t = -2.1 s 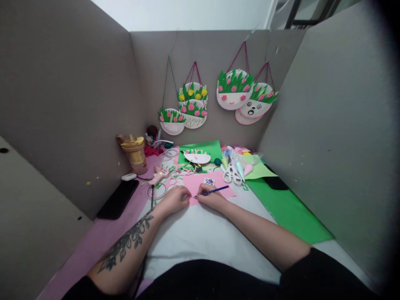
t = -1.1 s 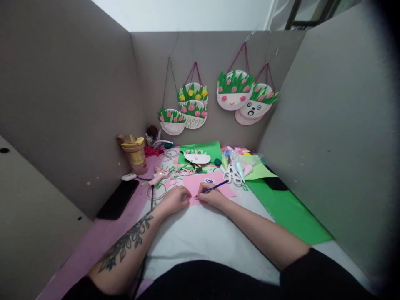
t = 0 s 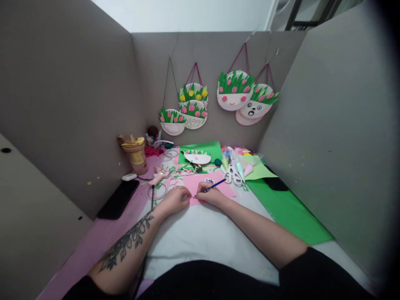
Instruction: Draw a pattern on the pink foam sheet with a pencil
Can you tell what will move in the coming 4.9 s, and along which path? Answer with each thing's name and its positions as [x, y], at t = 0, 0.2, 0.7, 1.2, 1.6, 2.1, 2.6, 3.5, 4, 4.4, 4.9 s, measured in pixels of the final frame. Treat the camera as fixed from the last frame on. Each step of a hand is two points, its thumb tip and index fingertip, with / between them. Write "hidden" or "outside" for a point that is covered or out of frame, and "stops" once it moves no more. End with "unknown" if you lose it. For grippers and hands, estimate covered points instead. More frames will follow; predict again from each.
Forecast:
blue pencil: [211, 187] [211, 187] [211, 188] [211, 191] [211, 191] [213, 190] [219, 191] [220, 191] [216, 193] stops
right hand: [197, 196]/[199, 195] [197, 197]/[200, 196] [198, 198]/[201, 197] [198, 202]/[200, 200] [197, 203]/[199, 202] [199, 198]/[201, 197] [212, 189]/[212, 184] [203, 191]/[204, 191] [201, 197]/[204, 197] stops

